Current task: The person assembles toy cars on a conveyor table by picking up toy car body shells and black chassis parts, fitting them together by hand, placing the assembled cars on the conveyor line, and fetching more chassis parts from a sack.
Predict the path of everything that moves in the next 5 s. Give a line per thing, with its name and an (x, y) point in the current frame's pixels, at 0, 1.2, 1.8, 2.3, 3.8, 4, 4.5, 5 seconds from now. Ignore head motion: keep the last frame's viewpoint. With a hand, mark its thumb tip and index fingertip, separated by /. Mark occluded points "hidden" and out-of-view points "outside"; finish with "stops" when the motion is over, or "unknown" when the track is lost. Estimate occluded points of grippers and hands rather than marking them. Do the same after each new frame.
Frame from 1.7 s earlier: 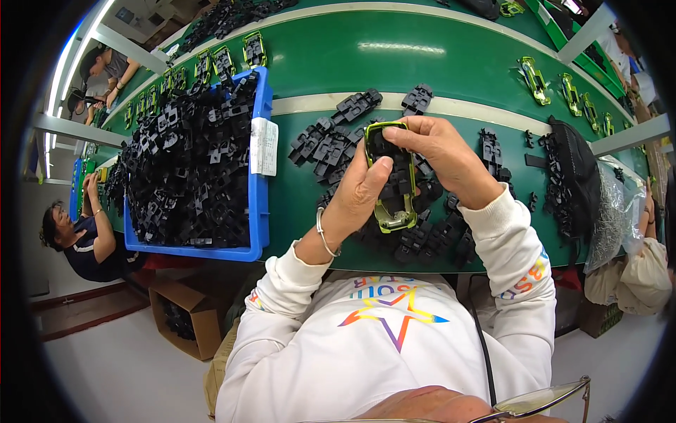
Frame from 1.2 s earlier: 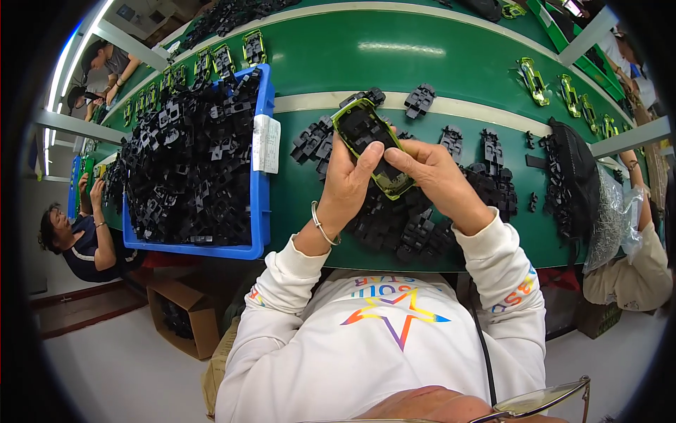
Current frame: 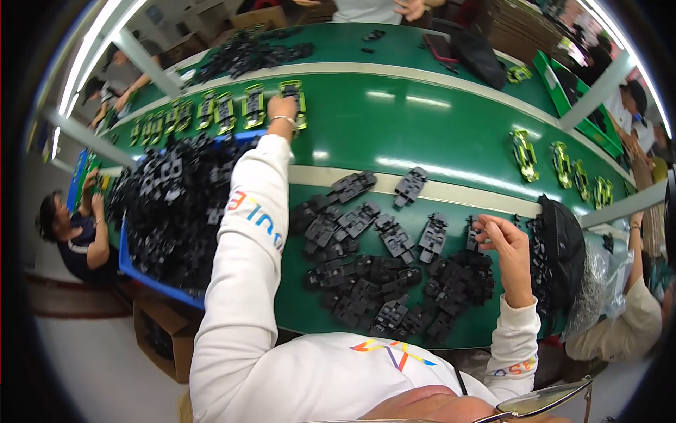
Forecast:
lime green car body shell: (293, 104) (263, 107) stops
lime green car body shell: (524, 154) (524, 154) (524, 154) (510, 150) (255, 252) (260, 249) (286, 237) (299, 249)
black plastic chassis part: (293, 100) (263, 107) stops
black plastic chassis part: (410, 186) (413, 172) (408, 199) (399, 219) (399, 219) (352, 175) (292, 228) (297, 242)
left hand: (291, 98)/(286, 101) (411, 181)/(405, 154) (411, 214)/(404, 179) (406, 217)/(399, 188) (253, 234)/(284, 216) (258, 230)/(289, 213) (272, 216)/(305, 198) (282, 228)/(325, 206)
right hand: (492, 223)/(481, 218) (508, 164)/(519, 156) (476, 232)/(485, 212) (501, 166)/(527, 155) (367, 169)/(363, 150) (365, 188)/(379, 154) (341, 239)/(335, 204) (329, 259)/(331, 221)

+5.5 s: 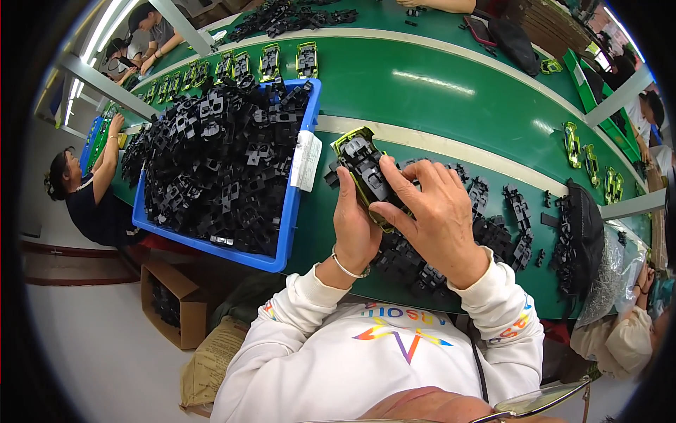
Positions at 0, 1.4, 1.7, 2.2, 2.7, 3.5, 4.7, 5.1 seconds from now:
lime green car body shell: (367, 178) (405, 180) (422, 180) (454, 161) (356, 61) (323, 50) (323, 58) (323, 58)
lime green car body shell: (571, 144) (571, 144) (571, 144) (571, 144) (571, 144) (556, 132) (433, 187) (437, 193)
black plastic chassis part: (368, 169) (403, 166) (423, 167) (459, 151) (359, 58) (325, 49) (323, 58) (323, 58)
black plastic chassis part: (517, 206) (517, 206) (517, 206) (517, 206) (517, 206) (517, 206) (502, 184) (440, 185)
left hand: (334, 170)/(376, 155) (391, 163)/(395, 139) (408, 169)/(406, 140) (437, 153)/(432, 138) (356, 63)/(344, 61) (330, 56)/(304, 47) (401, 155)/(433, 150) (400, 163)/(436, 159)
right hand: (383, 206)/(389, 160) (415, 185)/(408, 179) (418, 180)/(410, 197) (446, 169)/(429, 164) (517, 176)/(506, 169) (547, 150)/(560, 153) (494, 212)/(514, 179) (432, 215)/(459, 173)

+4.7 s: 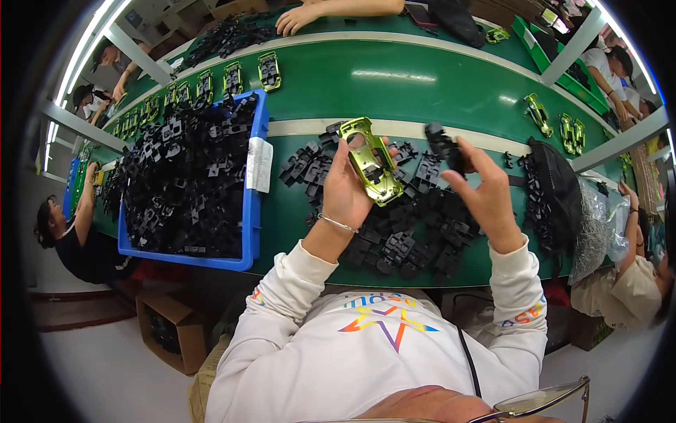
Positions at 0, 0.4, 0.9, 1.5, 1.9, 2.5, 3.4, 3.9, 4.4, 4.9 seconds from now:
lime green car body shell: (370, 161) (371, 164) (369, 164) (367, 158) (383, 153) (387, 96) (268, 71) (258, 69) stops
lime green car body shell: (539, 114) (539, 114) (539, 114) (539, 114) (539, 114) (539, 114) (522, 105) (435, 72) (268, 154) (243, 182)
black plastic chassis part: (445, 147) (373, 156) (367, 155) (361, 150) (379, 144) (386, 90) (268, 69) (258, 69) stops
black plastic chassis part: hidden (342, 129) (342, 129) (342, 129) (342, 129) (342, 129) (342, 129) (342, 129) (335, 135) (370, 124)
left hand: (341, 140)/(373, 130) (339, 147)/(374, 138) (345, 151)/(378, 144) (361, 155)/(365, 133) (379, 147)/(381, 126) (384, 103)/(378, 91) (265, 78)/(258, 85) (331, 54)/(324, 57) (274, 144)/(292, 133) (280, 154)/(306, 147)
right hand: (445, 177)/(460, 142) (375, 188)/(393, 144) (379, 193)/(383, 146) (392, 176)/(394, 149) (385, 160)/(381, 176) (402, 121)/(391, 129) (518, 120)/(531, 113) (438, 97)/(448, 82) (350, 138)/(339, 118) (389, 132)/(374, 130)

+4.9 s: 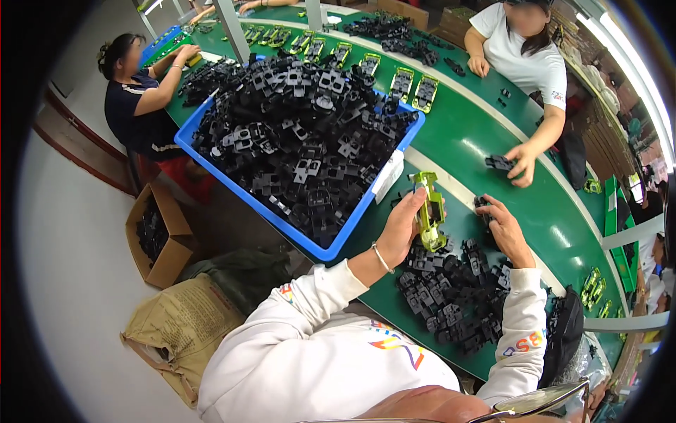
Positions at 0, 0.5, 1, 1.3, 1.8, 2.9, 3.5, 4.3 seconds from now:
lime green car body shell: (429, 210) (459, 219) (489, 229) (481, 230) (473, 225) (482, 233) (486, 237) (497, 231)
black plastic chassis part: (485, 209) (503, 212) (486, 223) (484, 222) (474, 219) (483, 226) (476, 220) (494, 217)
left hand: (420, 188)/(437, 196) (441, 191)/(457, 196) (456, 201)/(477, 204) (446, 199)/(471, 200) (436, 199)/(465, 201) (454, 208)/(481, 214) (467, 222)/(477, 213) (490, 222)/(492, 210)
right hand: (489, 223)/(480, 214) (496, 223)/(514, 205) (472, 243)/(498, 211) (466, 244)/(496, 213) (459, 245)/(486, 214) (467, 261)/(492, 229) (474, 253)/(492, 228) (495, 234)/(477, 240)

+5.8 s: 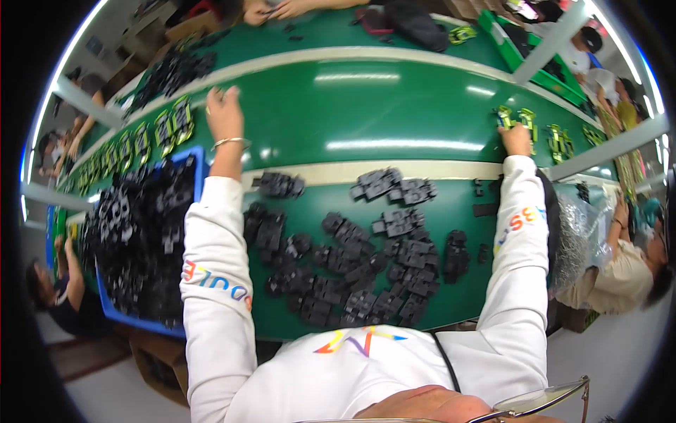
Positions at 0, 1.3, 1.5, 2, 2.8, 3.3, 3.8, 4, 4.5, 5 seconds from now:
lime green car body shell: (505, 121) (271, 268) (266, 262) (261, 270) (272, 265) (282, 270) (295, 265) (302, 253) (307, 217) (241, 116)
black plastic chassis part: (377, 183) (365, 185) (369, 187) (281, 239) (277, 244) (284, 237) (294, 237) (301, 227) (305, 194) (241, 114)
left hand: (241, 86)/(230, 86) (252, 220)/(285, 210) (246, 220)/(277, 203) (246, 225)/(276, 202) (247, 236)/(288, 209) (290, 235)/(289, 209) (302, 240)/(291, 205) (309, 232)/(303, 198) (313, 193)/(309, 181) (256, 103)/(243, 106)
right hand: (502, 130)/(514, 133) (375, 191)/(363, 172) (370, 206)/(383, 177) (303, 262)/(293, 221) (300, 272)/(292, 229) (318, 262)/(304, 230) (318, 245)/(314, 250) (323, 234)/(318, 243) (320, 213)/(316, 209) (428, 168)/(421, 159)

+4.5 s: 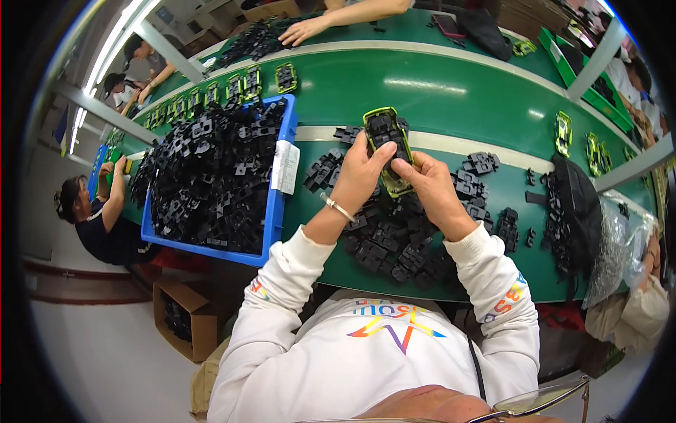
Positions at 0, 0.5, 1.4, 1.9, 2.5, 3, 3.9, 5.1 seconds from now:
lime green car body shell: (389, 151) (323, 87) (311, 77) stops
lime green car body shell: (563, 133) (563, 133) (460, 94) (322, 156) (323, 175) (335, 168) (341, 165) (368, 167)
black plastic chassis part: (387, 140) (323, 85) (311, 76) stops
black plastic chassis part: (403, 132) (403, 132) (403, 132) (405, 131) (413, 133) (349, 162) (350, 162) (370, 156)
left hand: (392, 143)/(388, 136) (338, 79)/(324, 81) (402, 98)/(393, 98) (312, 154)/(331, 146) (318, 159)/(346, 150) (323, 162)/(361, 148) (321, 168)/(363, 154) (369, 159)/(372, 138)
right hand: (395, 162)/(390, 161) (489, 145)/(483, 141) (462, 119)/(469, 99) (406, 152)/(411, 130) (429, 154)/(433, 138) (380, 197)/(366, 160) (375, 204)/(370, 166) (377, 184)/(376, 190)

